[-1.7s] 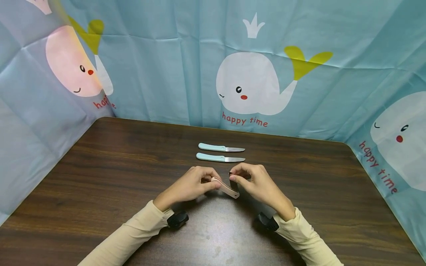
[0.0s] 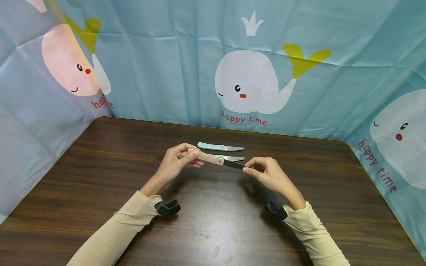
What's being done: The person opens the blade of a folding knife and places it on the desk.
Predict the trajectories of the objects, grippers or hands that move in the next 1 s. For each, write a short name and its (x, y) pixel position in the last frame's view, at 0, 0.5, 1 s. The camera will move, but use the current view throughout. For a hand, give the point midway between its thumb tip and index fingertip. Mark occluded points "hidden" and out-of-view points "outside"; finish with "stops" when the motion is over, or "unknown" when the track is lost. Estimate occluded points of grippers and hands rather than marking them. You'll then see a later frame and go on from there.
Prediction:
pink folding knife: (217, 160) (219, 166) (217, 171)
left hand: (195, 154) (196, 165) (193, 173)

